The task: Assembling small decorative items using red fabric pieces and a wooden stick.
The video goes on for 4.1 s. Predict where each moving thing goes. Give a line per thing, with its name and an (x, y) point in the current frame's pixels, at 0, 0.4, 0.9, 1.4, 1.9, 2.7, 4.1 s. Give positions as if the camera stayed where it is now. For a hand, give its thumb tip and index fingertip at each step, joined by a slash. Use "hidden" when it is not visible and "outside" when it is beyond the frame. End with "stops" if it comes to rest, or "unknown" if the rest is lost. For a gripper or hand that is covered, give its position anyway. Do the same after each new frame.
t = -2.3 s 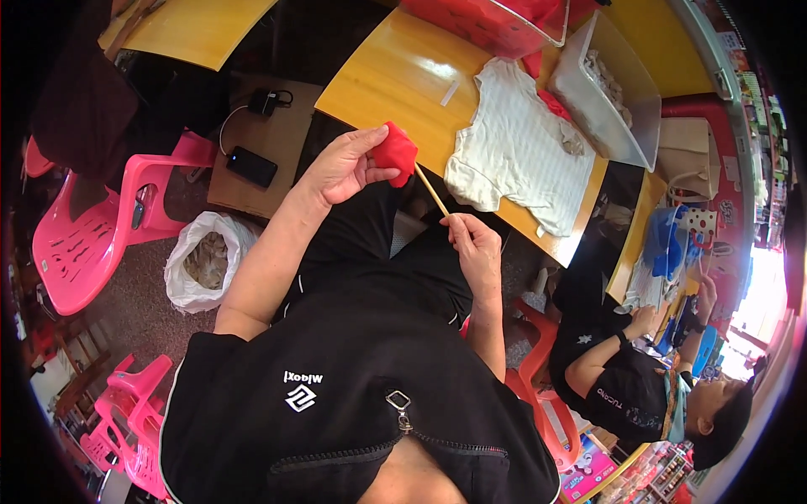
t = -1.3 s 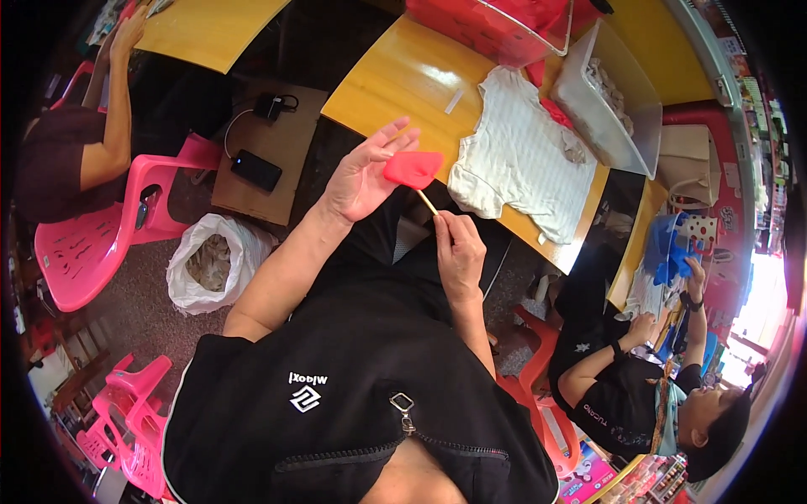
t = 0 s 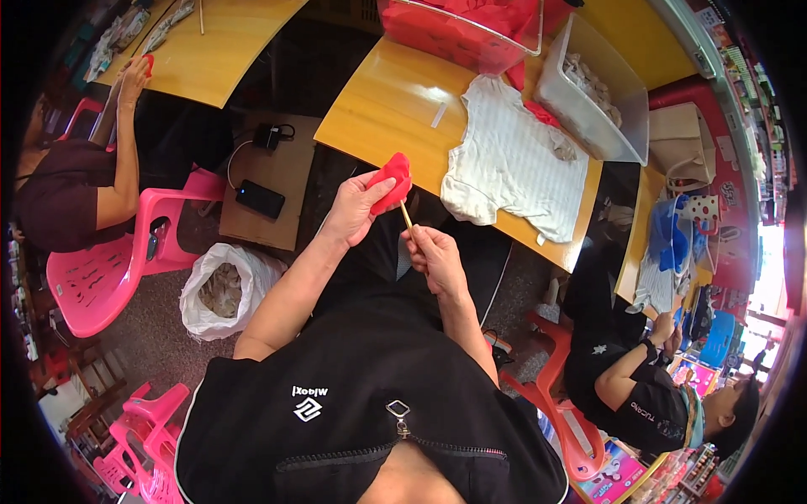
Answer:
small red fabric pouch: (391, 184) (396, 199) (395, 188) (387, 199) (390, 191) (398, 195) (400, 200)
left hand: (390, 178)/(399, 171) (399, 195)/(406, 185) (392, 176)/(408, 177) (381, 178)/(394, 179) (377, 164)/(384, 168) (387, 174)/(393, 175) (383, 177)/(395, 178)

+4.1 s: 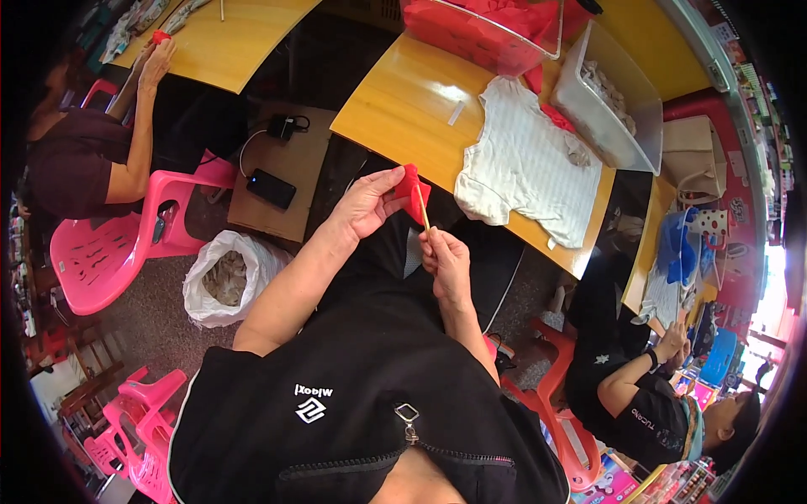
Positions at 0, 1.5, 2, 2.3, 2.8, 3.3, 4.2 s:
small red fabric pouch: (414, 194) (408, 232) (403, 210) (411, 193) (423, 192) (429, 187) (423, 209)
wooden stick: (426, 224) (421, 258) (418, 238) (421, 229) (428, 228) (429, 237) (444, 231)
left hand: (398, 170)/(410, 172) (405, 213)/(414, 213) (385, 185)/(402, 185) (400, 171)/(414, 171) (412, 170)/(425, 170) (419, 158)/(432, 158) (434, 201)/(436, 201)
right hand: (431, 230)/(418, 241) (426, 258)/(417, 261) (424, 247)/(413, 253) (428, 234)/(415, 243) (433, 233)/(419, 239) (435, 227)/(423, 238) (454, 237)/(450, 239)

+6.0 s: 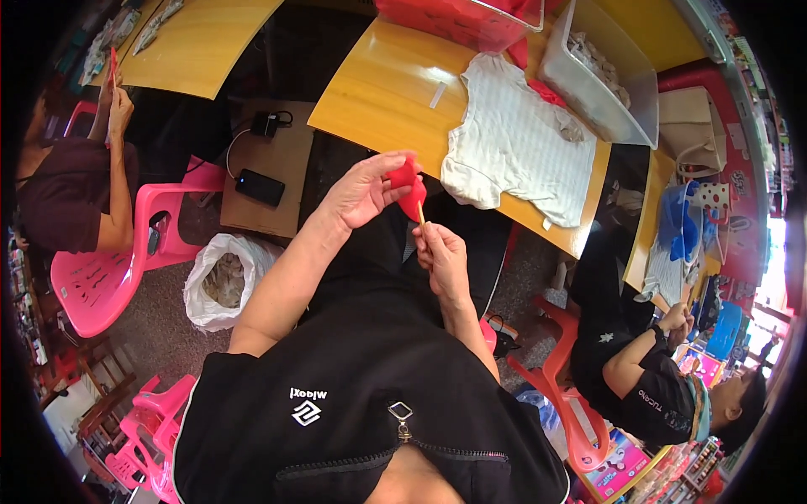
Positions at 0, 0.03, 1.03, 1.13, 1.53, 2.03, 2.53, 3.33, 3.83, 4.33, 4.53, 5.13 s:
small red fabric pouch: (409, 188) (406, 188) (418, 187) (419, 185) (412, 177) (413, 202) (411, 185) (413, 193) (412, 187) (421, 184) (427, 181) (423, 189)
left hand: (397, 157)/(410, 156) (398, 155)/(411, 156) (406, 154)/(419, 156) (411, 156)/(421, 157) (409, 158)/(416, 155) (420, 195)/(425, 194) (398, 158)/(416, 165) (402, 159)/(415, 163) (395, 155)/(406, 156) (389, 149)/(408, 156) (376, 146)/(401, 157) (396, 177)/(405, 169)
right hand: (427, 224)/(414, 233) (426, 225)/(413, 234) (425, 224)/(411, 230) (424, 224)/(410, 227) (440, 226)/(429, 229) (441, 227)/(443, 225) (436, 227)/(428, 233) unknown

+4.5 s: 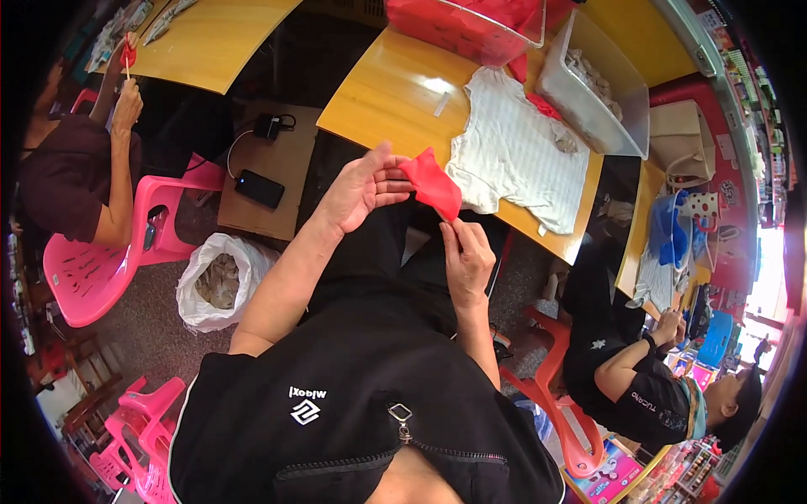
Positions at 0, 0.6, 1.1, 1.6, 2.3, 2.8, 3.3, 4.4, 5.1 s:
small red fabric pouch: (431, 184) (426, 193) (425, 188) (424, 187) (404, 178) (416, 196) (402, 239) (412, 174) (384, 177)
wooden stick: (434, 221) (434, 225) (428, 221) (423, 219) (463, 232) (468, 178) (404, 205) (498, 145) (498, 145)
left hand: (386, 147)/(407, 160) (401, 180)/(410, 173) (402, 169)/(411, 173) (404, 177)/(411, 176) (382, 165)/(387, 162) (393, 169)/(401, 175) (402, 218)/(404, 195) (405, 167)/(409, 167) (376, 169)/(380, 168)
right hand: (447, 226)/(452, 219) (437, 229)/(427, 232) (433, 228)/(432, 227) (427, 225)/(422, 227) (461, 249)/(460, 252) (446, 198)/(443, 200) (420, 232)/(426, 227) (429, 185)/(435, 177) (519, 159)/(512, 159)

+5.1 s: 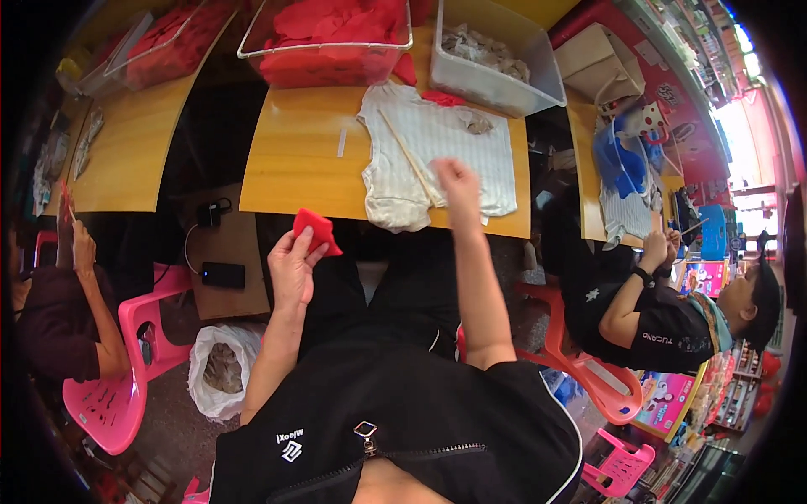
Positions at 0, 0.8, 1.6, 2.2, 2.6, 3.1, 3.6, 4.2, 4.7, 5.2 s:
small red fabric pouch: (315, 233) (311, 257) (322, 264) (324, 267) (328, 270) (327, 272) (328, 274) (322, 264) (312, 241) (321, 240)
small translucent sachet of brown filling: (477, 123) (478, 132) (471, 160) (460, 154) (469, 161) (474, 166) (478, 169) (477, 162) (474, 165) (456, 165)
left hand: (306, 229)/(309, 227) (301, 253)/(304, 251) (314, 259)/(316, 259) (316, 262)/(319, 261) (321, 263)/(325, 262) (319, 265)/(324, 264) (322, 267)/(326, 268) (314, 256)/(318, 258) (303, 234)/(309, 230) (307, 231)/(316, 228)
right hand: (437, 162)/(431, 164) (492, 123)/(488, 124) (490, 149)/(493, 150) (456, 142)/(467, 138) (470, 151)/(463, 140) (477, 155)/(476, 151) (498, 173)/(480, 155) (472, 156)/(490, 151) (463, 169)/(482, 160) (449, 167)/(446, 164)

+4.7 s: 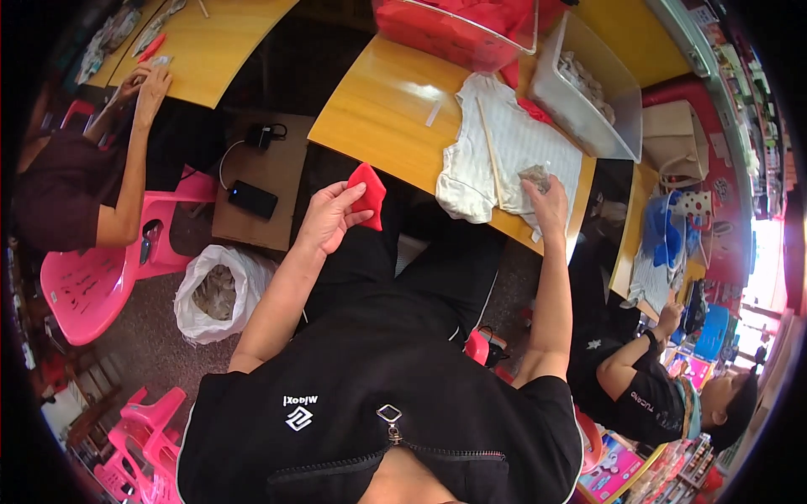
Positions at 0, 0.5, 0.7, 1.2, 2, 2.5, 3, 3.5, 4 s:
small translucent sachet of brown filling: (535, 179) (524, 173) (454, 196) (405, 203) (405, 204) (398, 213) (404, 207) (397, 208) (400, 215)
left hand: (359, 185)/(365, 184) (362, 184)/(372, 184) (364, 181)/(374, 181) (350, 183)/(361, 182) (374, 197)/(380, 195) (370, 195)/(379, 196) (378, 200)/(384, 199) (372, 197)/(378, 198) (381, 208)/(387, 208)
right hand: (524, 179)/(542, 177) (517, 172)/(513, 168) (479, 181)/(457, 167) (397, 199)/(395, 200) (392, 204)/(401, 195) (398, 202)/(390, 201) (397, 204)/(405, 193) (391, 208)/(396, 203) (392, 210)/(390, 207)

